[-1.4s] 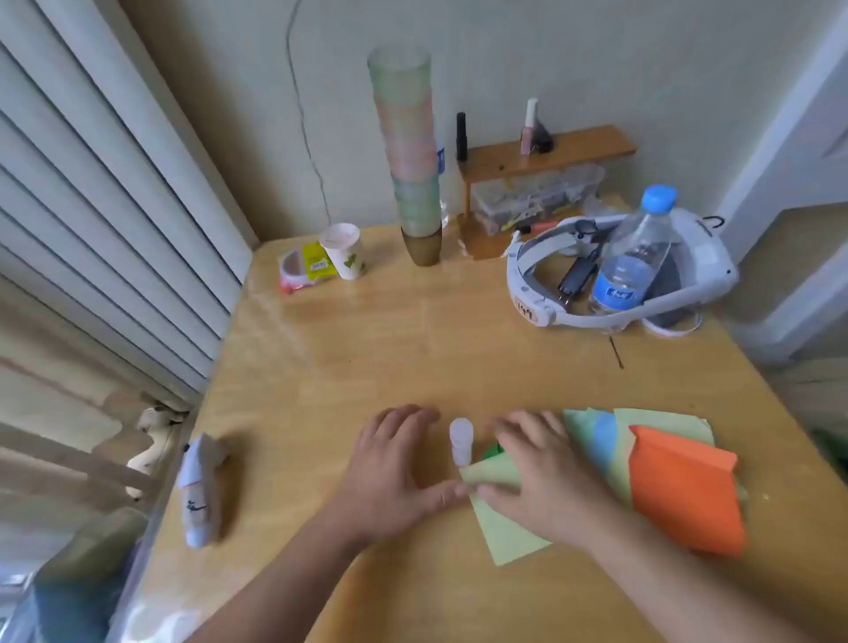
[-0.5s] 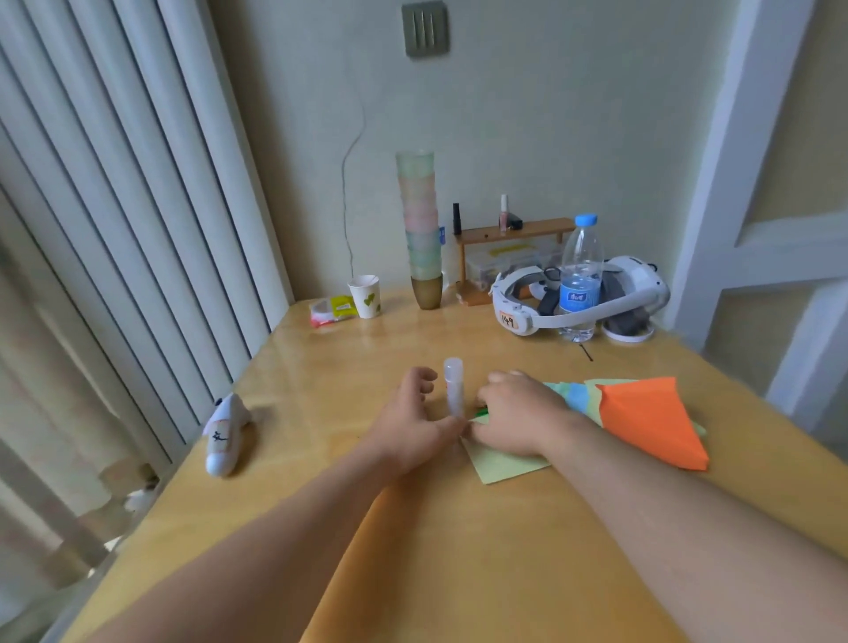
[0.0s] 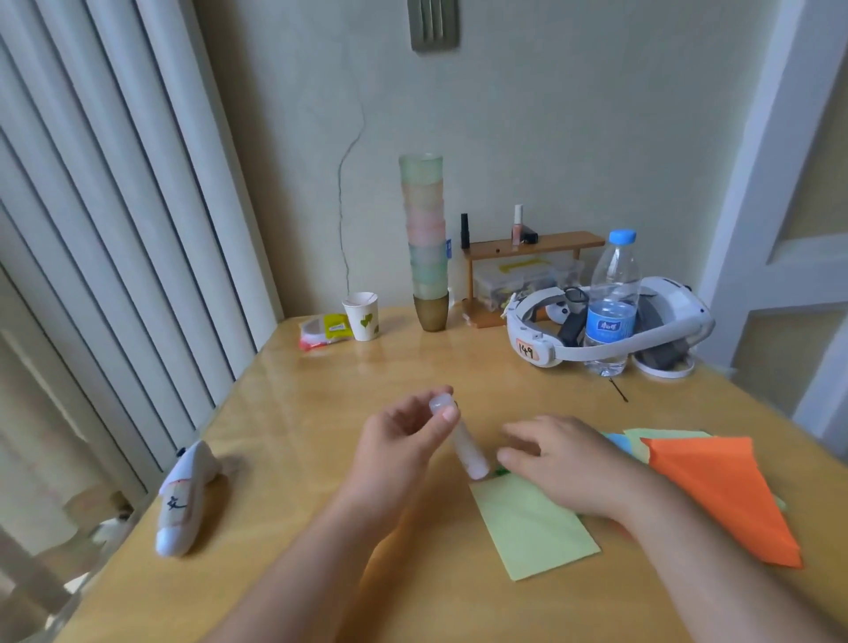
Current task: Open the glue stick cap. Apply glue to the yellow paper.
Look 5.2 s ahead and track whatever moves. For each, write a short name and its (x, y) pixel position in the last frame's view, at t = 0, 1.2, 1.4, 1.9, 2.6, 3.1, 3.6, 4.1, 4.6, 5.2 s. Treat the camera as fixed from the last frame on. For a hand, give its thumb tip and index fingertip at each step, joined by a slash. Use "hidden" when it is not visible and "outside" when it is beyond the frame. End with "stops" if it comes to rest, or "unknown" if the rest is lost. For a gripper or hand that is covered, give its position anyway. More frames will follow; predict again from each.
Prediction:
white glue stick: (465, 445) (452, 417) (462, 409) (471, 408) (443, 406) (443, 409) (439, 402) (435, 404) (437, 396) (441, 395)
small translucent glue cap: (443, 406) (411, 398) (396, 405) (362, 420) (323, 439) stops
left hand: (454, 411)/(451, 395) (418, 393)/(424, 389) (333, 372)/(342, 379) (326, 423)/(317, 421) (443, 390)/(448, 398) (435, 389)/(447, 397) (452, 407)/(442, 397) (442, 405)/(437, 398) (444, 403)/(453, 394) (443, 406)/(450, 393)
right hand: (497, 445)/(498, 438) (454, 421)/(454, 432) (470, 416)/(475, 409) (475, 422)/(471, 420) (444, 441)/(466, 423) (485, 402)/(450, 451) (478, 410)/(460, 427) (437, 441)/(456, 424) (462, 426)/(447, 434) (454, 428)/(452, 430)

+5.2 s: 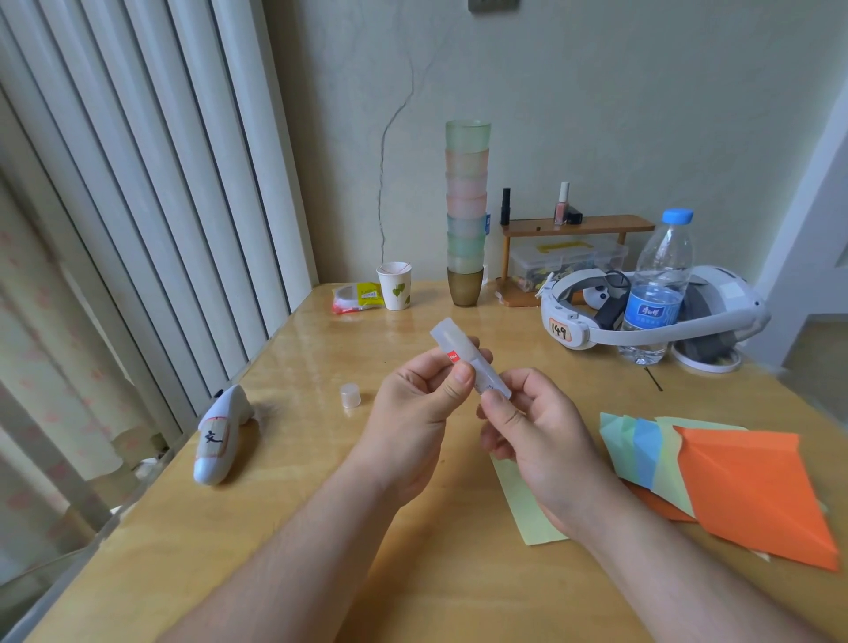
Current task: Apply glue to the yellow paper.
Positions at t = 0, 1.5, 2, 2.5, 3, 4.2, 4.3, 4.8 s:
white glue stick: (472, 359) (551, 330) (587, 336) (588, 364) (586, 369) (469, 417) (462, 424) (443, 438)
pale yellow paper square: (530, 504) (530, 504) (578, 514) (509, 522) (492, 521) (456, 516) stops
left hand: (473, 368)/(481, 358) (487, 412)/(489, 379) (545, 495)/(513, 438) (460, 520)/(453, 468) (472, 452)/(457, 456) (417, 495)/(378, 462) (421, 495)/(380, 461) (423, 500)/(382, 461)
right hand: (483, 391)/(479, 395) (564, 342)/(539, 357) (596, 343)/(570, 342) (601, 348)/(595, 351) (607, 345)/(588, 370) (439, 412)/(464, 418) (429, 421)/(458, 430) (407, 448)/(437, 441)

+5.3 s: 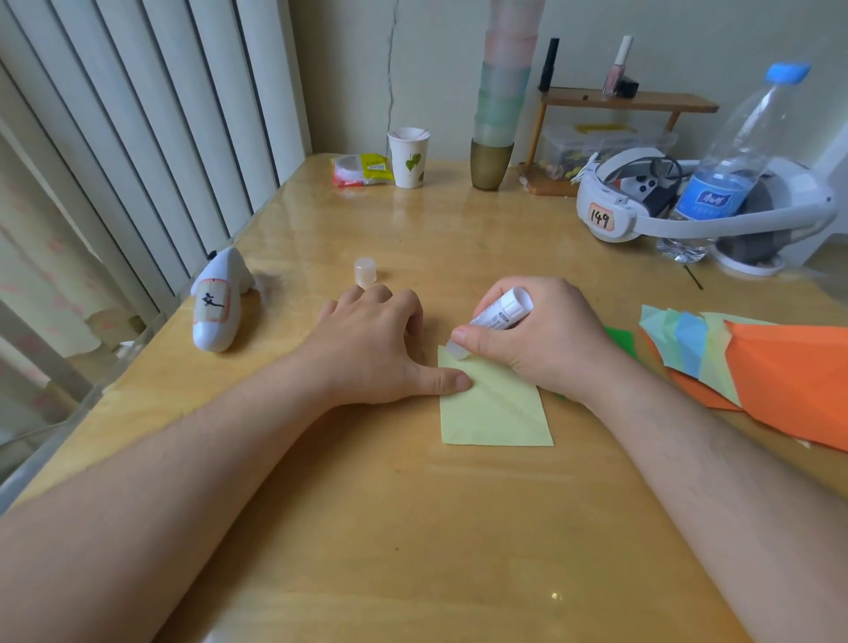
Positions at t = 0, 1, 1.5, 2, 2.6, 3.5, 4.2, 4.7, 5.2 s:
white glue stick: (490, 322) (558, 296) (480, 325) (529, 326) (547, 325) (484, 331) (544, 330) (491, 326) (487, 339)
left hand: (469, 380)/(414, 338) (468, 382)/(417, 340) (468, 390)/(419, 343) (465, 395)/(448, 334) (465, 394)/(446, 341) (460, 401)/(454, 335) (460, 397)/(451, 334) (469, 405)/(451, 335) (467, 407)/(452, 335)
right hand: (453, 331)/(483, 328) (516, 300)/(541, 303) (443, 329)/(471, 327) (495, 334)/(522, 336) (517, 340)/(540, 334) (448, 341)/(477, 340) (515, 345)/(537, 341) (455, 338)/(478, 336) (458, 340)/(469, 344)

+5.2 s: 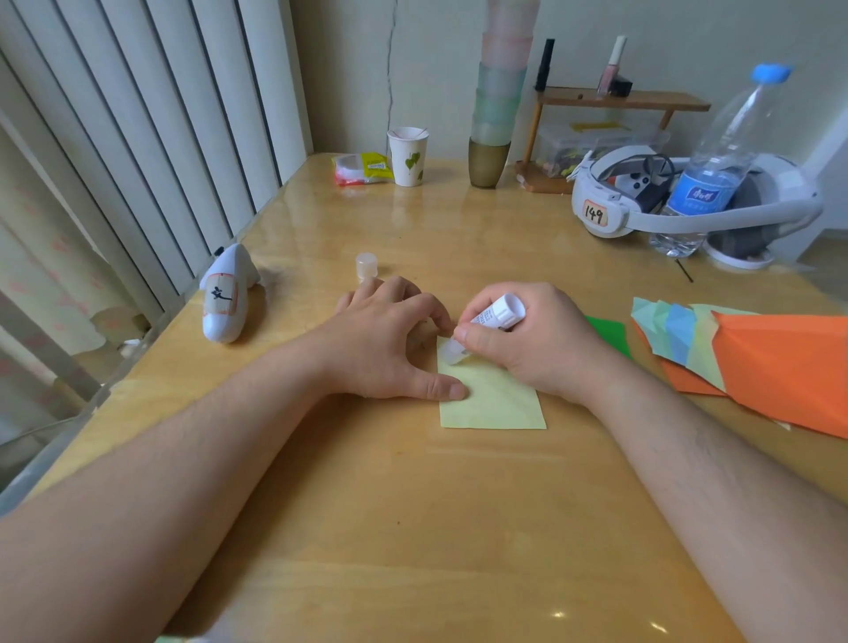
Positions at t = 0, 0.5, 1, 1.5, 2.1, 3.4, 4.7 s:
white glue stick: (484, 329) (543, 326) (538, 308) (479, 326) (535, 331) (480, 335) (491, 336)
right hand: (456, 330)/(467, 333) (518, 334)/(527, 334) (515, 312)/(514, 310) (448, 320)/(462, 333) (507, 333)/(523, 341) (455, 329)/(462, 336) (465, 332)/(473, 338)

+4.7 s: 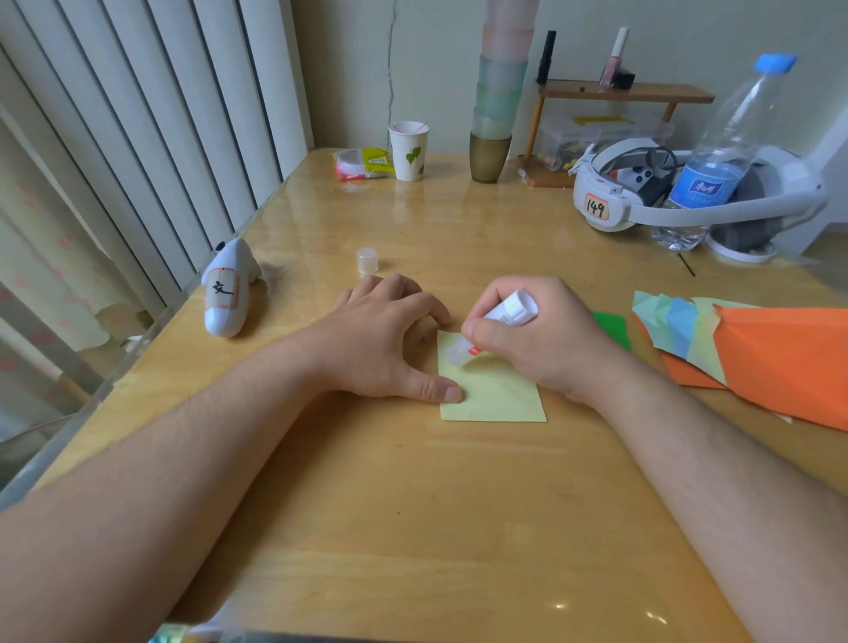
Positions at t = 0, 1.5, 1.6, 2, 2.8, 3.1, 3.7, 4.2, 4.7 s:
white glue stick: (490, 329) (565, 311) (554, 311) (489, 337) (546, 333) (550, 334) (506, 331) (487, 342) (556, 345)
left hand: (462, 395)/(453, 324) (458, 400)/(453, 324) (459, 399)/(452, 324) (460, 405)/(455, 324) (457, 416)/(455, 322) (456, 417)/(456, 322) (455, 398)/(461, 317) (455, 408)/(464, 325) (457, 406)/(465, 326)
right hand: (465, 325)/(473, 331) (539, 309)/(551, 316) (527, 304)/(541, 315) (462, 340)/(470, 336) (518, 343)/(533, 342) (524, 345)/(538, 344) (477, 338)/(492, 330) (462, 347)/(474, 339) (530, 355)/(536, 345)

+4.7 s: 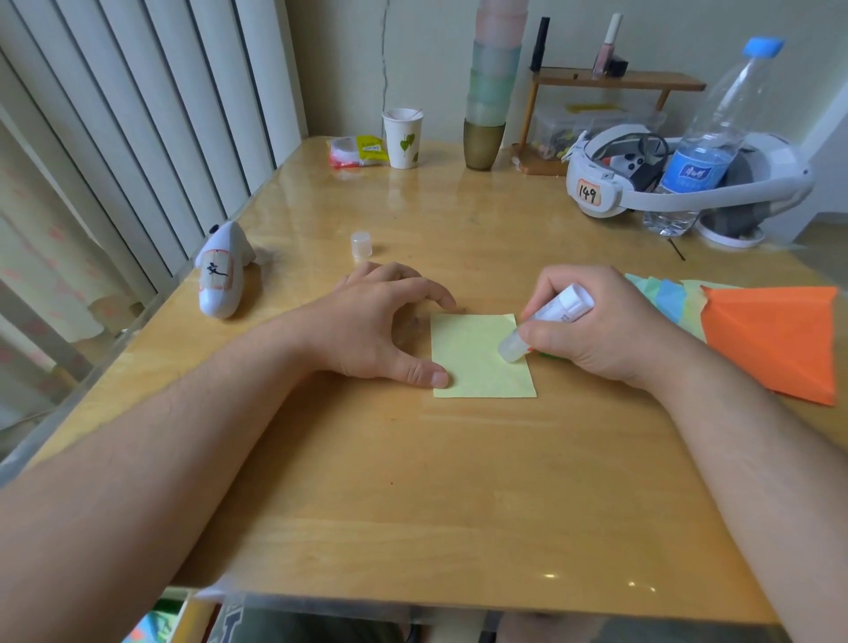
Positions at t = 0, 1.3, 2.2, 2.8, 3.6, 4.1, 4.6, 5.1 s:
white glue stick: (546, 322) (478, 328) (552, 324) (504, 325) (492, 332) (544, 328) (560, 318) (486, 333)
right hand: (520, 331)/(527, 323) (452, 332)/(466, 324) (531, 332)/(540, 324) (480, 330)/(494, 327) (464, 339)/(481, 330) (524, 337)/(533, 330) (538, 323)/(549, 321) (461, 337)/(476, 328)

